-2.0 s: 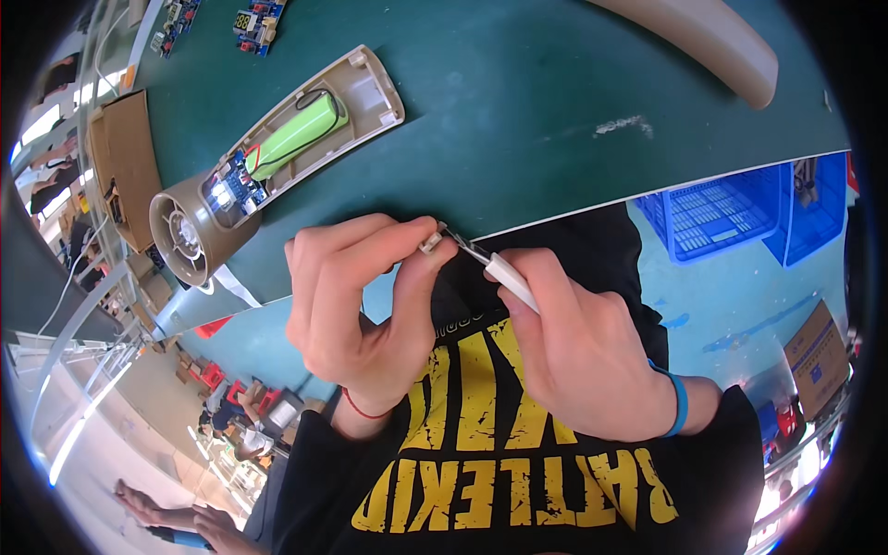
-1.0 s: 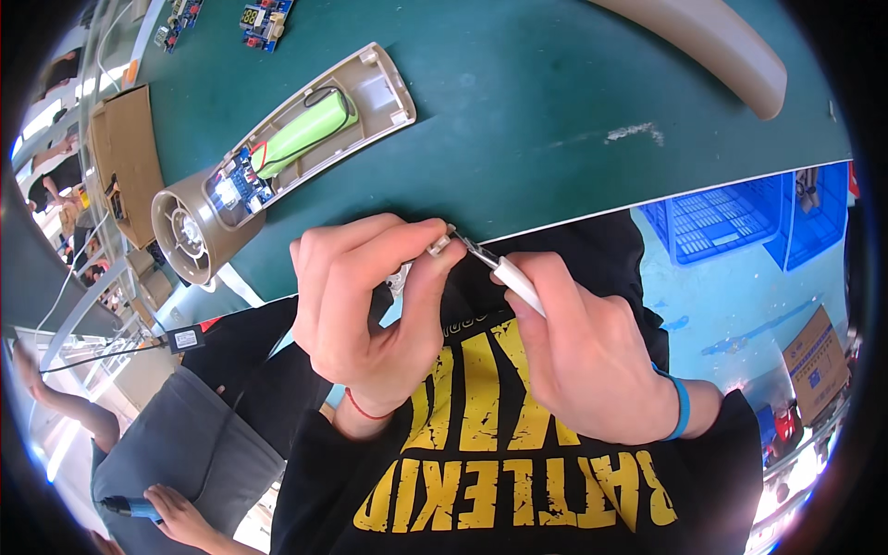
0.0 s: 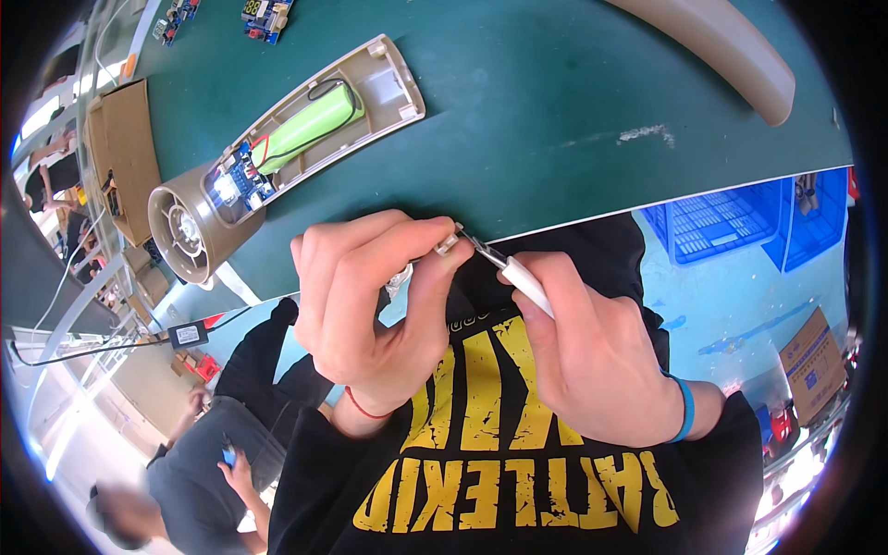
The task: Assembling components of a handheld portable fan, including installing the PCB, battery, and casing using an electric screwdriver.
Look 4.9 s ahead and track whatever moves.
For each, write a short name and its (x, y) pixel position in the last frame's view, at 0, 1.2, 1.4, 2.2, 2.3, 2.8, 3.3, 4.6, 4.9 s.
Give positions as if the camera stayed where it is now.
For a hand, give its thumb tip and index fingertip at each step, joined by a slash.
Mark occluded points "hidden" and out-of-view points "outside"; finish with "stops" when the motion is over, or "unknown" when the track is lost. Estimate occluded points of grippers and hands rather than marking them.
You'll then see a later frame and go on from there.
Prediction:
small beige plastic button: (447, 243) (438, 240) (424, 248) (391, 288) (389, 315) (389, 329) (405, 326) (412, 328) (408, 316)
silver utility knife: (524, 282) (522, 268) (596, 282) (498, 298) (512, 304) (490, 326) (491, 333) (505, 319) (494, 312)
left hand: (453, 239)/(433, 224) (438, 240)/(415, 231) (429, 250)/(399, 239) (397, 309)/(384, 275) (377, 332)/(391, 291) (376, 347)/(401, 305) (398, 347)/(424, 294) (408, 352)/(425, 298) (412, 345)/(423, 287)
right hand: (531, 312)/(523, 274) (528, 305)/(532, 292) (549, 307)/(533, 263) (478, 328)/(434, 257) (496, 330)/(458, 276) (480, 348)/(461, 341) (476, 367)/(490, 353) (483, 341)/(494, 341) (473, 341)/(480, 335)

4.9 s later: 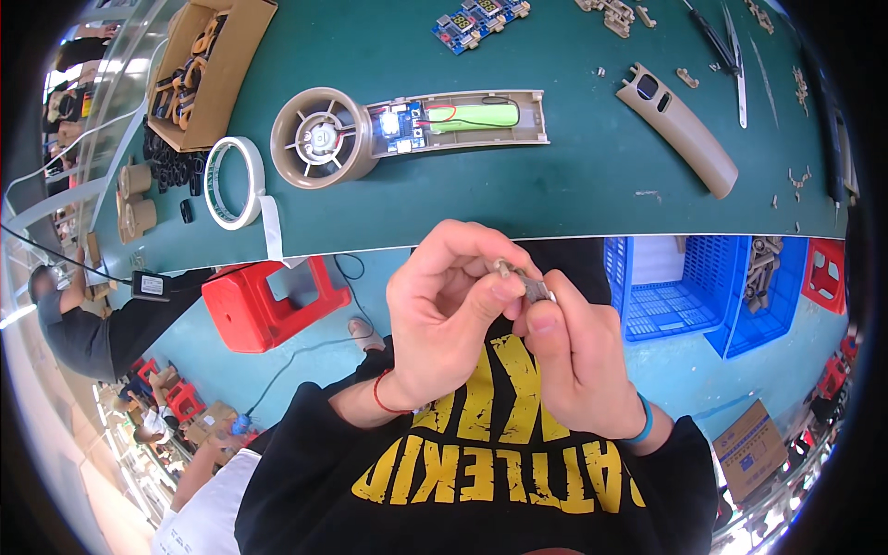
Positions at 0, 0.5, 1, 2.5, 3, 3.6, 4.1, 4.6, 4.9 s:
small beige plastic button: (504, 269) (491, 278) (524, 315) hidden hidden (509, 222) (499, 241) (548, 297) (601, 282)
silver utility knife: (540, 293) (569, 327) (628, 301) hidden (810, 319) (789, 144) (769, 118) (764, 126) (764, 126)
left hand: (515, 284)/(510, 255) (497, 287)/(487, 262) (529, 329)/(538, 296) (536, 319)/(552, 300) (476, 231)/(508, 246) (498, 240)/(534, 216) (499, 241)/(522, 232) (546, 288)/(576, 302) (569, 289)/(618, 253)
right hand: (524, 311)/(519, 315) (577, 315)/(543, 353) (612, 286)/(615, 292) (765, 295)/(762, 299) (818, 316)/(831, 284) (773, 161)/(802, 92) (759, 125)/(782, 93) (670, 273)/(665, 256) (589, 331)/(598, 301)

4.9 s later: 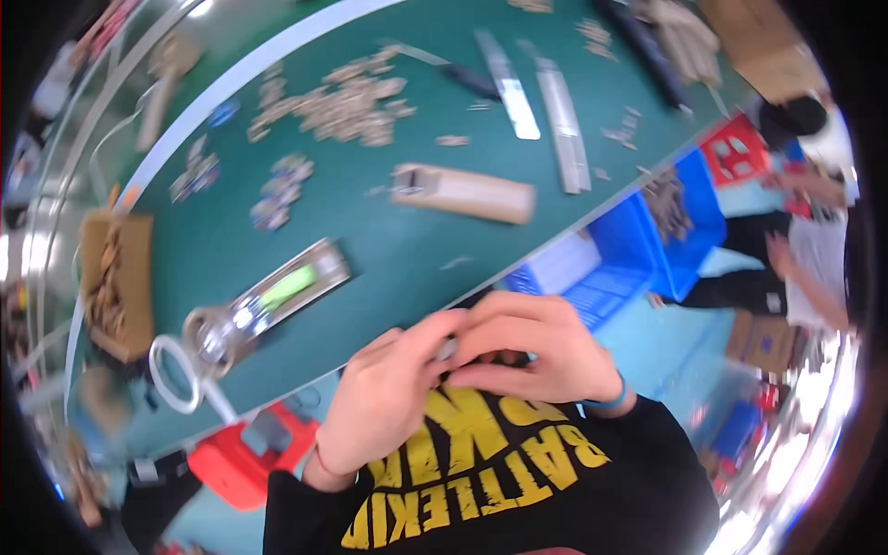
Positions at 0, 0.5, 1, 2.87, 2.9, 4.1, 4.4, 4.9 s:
small beige plastic button: (447, 348) (444, 263) (443, 236) stops
beige handheld fan body: (255, 311) (255, 311) (311, 311) (318, 319) (317, 320) (318, 339) (325, 346) (309, 355)
beige fan handle cover: (462, 193) (462, 193) (474, 186) (347, 300) (346, 301) (351, 337) (362, 345) (344, 375)
left hand: (437, 361)/(453, 317) (355, 389)/(317, 332) (309, 348)/(263, 296) (337, 339)/(271, 301) (337, 339)/(270, 302) (332, 354)/(233, 315) (342, 354)/(250, 323) (350, 383)/(320, 304)
right hand: (464, 386)/(451, 364) (458, 283)/(449, 261) (493, 234)/(449, 175) (390, 323)/(330, 296) (388, 323)/(329, 295) (371, 362)/(349, 318) (364, 371)/(359, 329) (345, 353)/(333, 325)

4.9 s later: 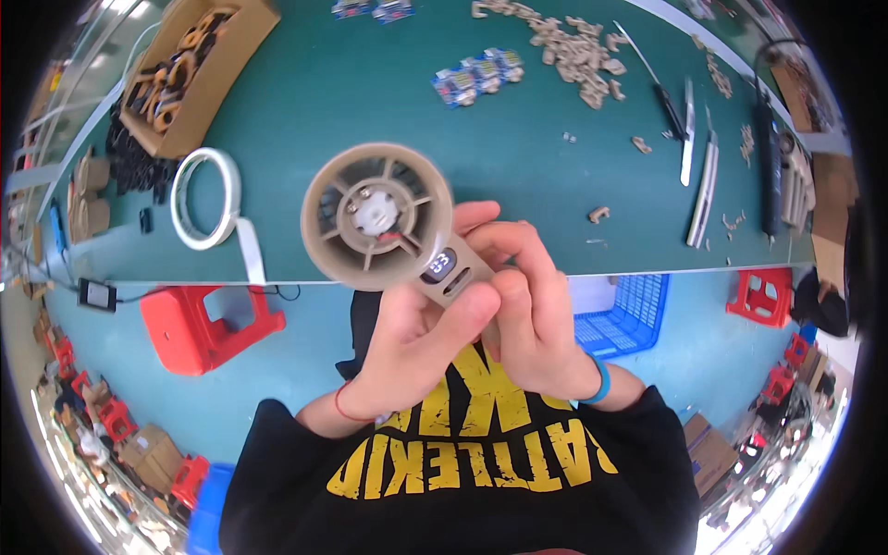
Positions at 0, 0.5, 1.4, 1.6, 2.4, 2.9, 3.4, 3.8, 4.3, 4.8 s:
small beige plastic button: (598, 214) (598, 214) (598, 214) (588, 232) (531, 321) (531, 331) (542, 324) (545, 334) (548, 346) hidden
beige handheld fan body: (423, 250) (447, 229) (410, 416) (458, 414) (524, 278) (529, 283) (544, 284) (543, 291) (545, 308) (545, 293)
beige fan handle cover: (462, 289) (482, 286) (388, 441) (423, 440) (508, 342) (513, 338) (526, 338) (526, 350) (530, 362) (534, 352)
left hand: (483, 301)/(475, 207) (467, 285)/(480, 221) (399, 438)/(428, 416) (445, 460)/(485, 422) (531, 364)/(534, 256) (539, 350)/(540, 258) (551, 350)/(551, 262) (546, 348)/(554, 266) (562, 367)/(549, 277) (559, 338)/(556, 265)
right hand: (489, 269)/(469, 234) (505, 342)/(505, 221) (632, 288)/(625, 260) (640, 262)/(634, 243) (540, 331)/(540, 314) (532, 339)/(536, 321) (539, 339)/(552, 321) (550, 350)/(554, 329) (563, 359)/(564, 341) (596, 378)/(589, 361)

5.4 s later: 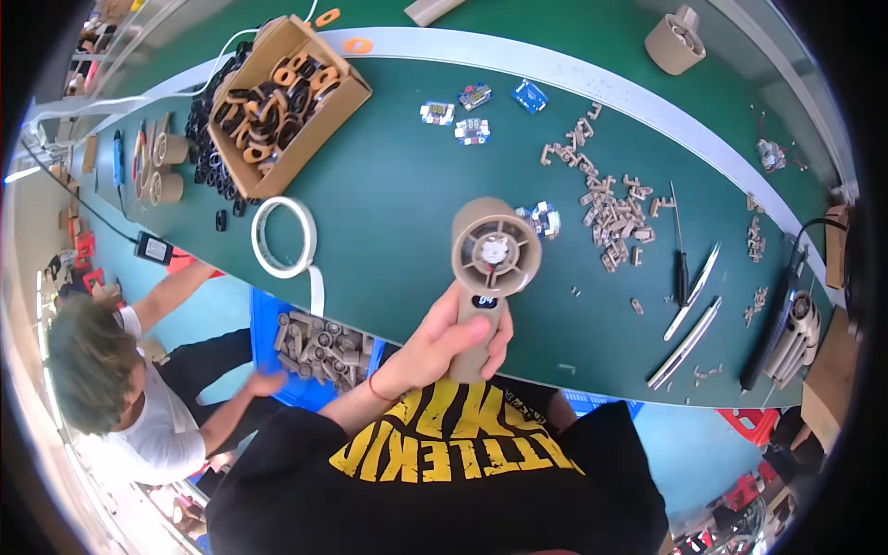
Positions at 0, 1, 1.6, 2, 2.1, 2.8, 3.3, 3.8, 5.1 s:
beige handheld fan body: (486, 289) (493, 346) (490, 296) (493, 307) (498, 309) (483, 474) (495, 440) (489, 423) (481, 385)
beige fan handle cover: (475, 336) (472, 388) (475, 349) (478, 355) (482, 357) (531, 456) (512, 422) (507, 407) (485, 386)
black electric screwdriver: (770, 329) (770, 329) (770, 329) (770, 329) (770, 329) (770, 329) (780, 314) (802, 325) (644, 416)
tiny silver screw: hidden hidden hidden hidden hidden (580, 287) (580, 287) (580, 287) (539, 390)
left hand: (493, 316)/(522, 281) (494, 384)/(527, 347) (483, 330)/(528, 296) (499, 347)/(528, 303) (505, 347)/(532, 306) (448, 387)/(509, 386) (516, 450)/(533, 440) (523, 411)/(529, 429) (528, 398)/(541, 381)
right hand: (539, 323)/(535, 315) (577, 411)/(580, 383) (537, 371)/(530, 352) (524, 384)/(528, 353) (523, 387)/(531, 354) (557, 453)/(541, 426) (774, 321)/(790, 315) (807, 319)/(811, 310) (743, 462)/(780, 383)

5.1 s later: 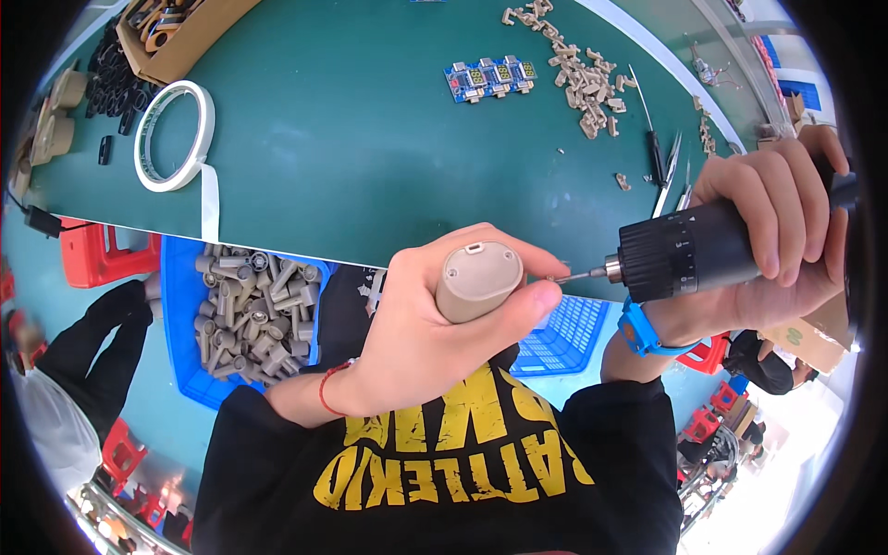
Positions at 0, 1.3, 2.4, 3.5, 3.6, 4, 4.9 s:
beige handheld fan body: (468, 298) (474, 335) (492, 336) (492, 355) (493, 357) (489, 346) (475, 340)
beige fan handle cover: (475, 298) (514, 356) (542, 352) (535, 371) (535, 372) (530, 364) (481, 342)
black electric screwdriver: (728, 241) (710, 332) (717, 327) (713, 368) (712, 366) (699, 354) (719, 184)
left hand: (541, 299)/(554, 269) (552, 357)/(537, 337) (567, 356)/(556, 340) (556, 379)/(547, 364) (556, 379)/(547, 364) (553, 378)/(541, 360) (526, 359)/(515, 353)
right hand: (841, 233)/(829, 150) (784, 383)/(791, 353) (810, 354)/(802, 345) (737, 404)/(775, 401) (754, 399)/(780, 401) (809, 356)/(788, 390) (795, 271)/(756, 135)

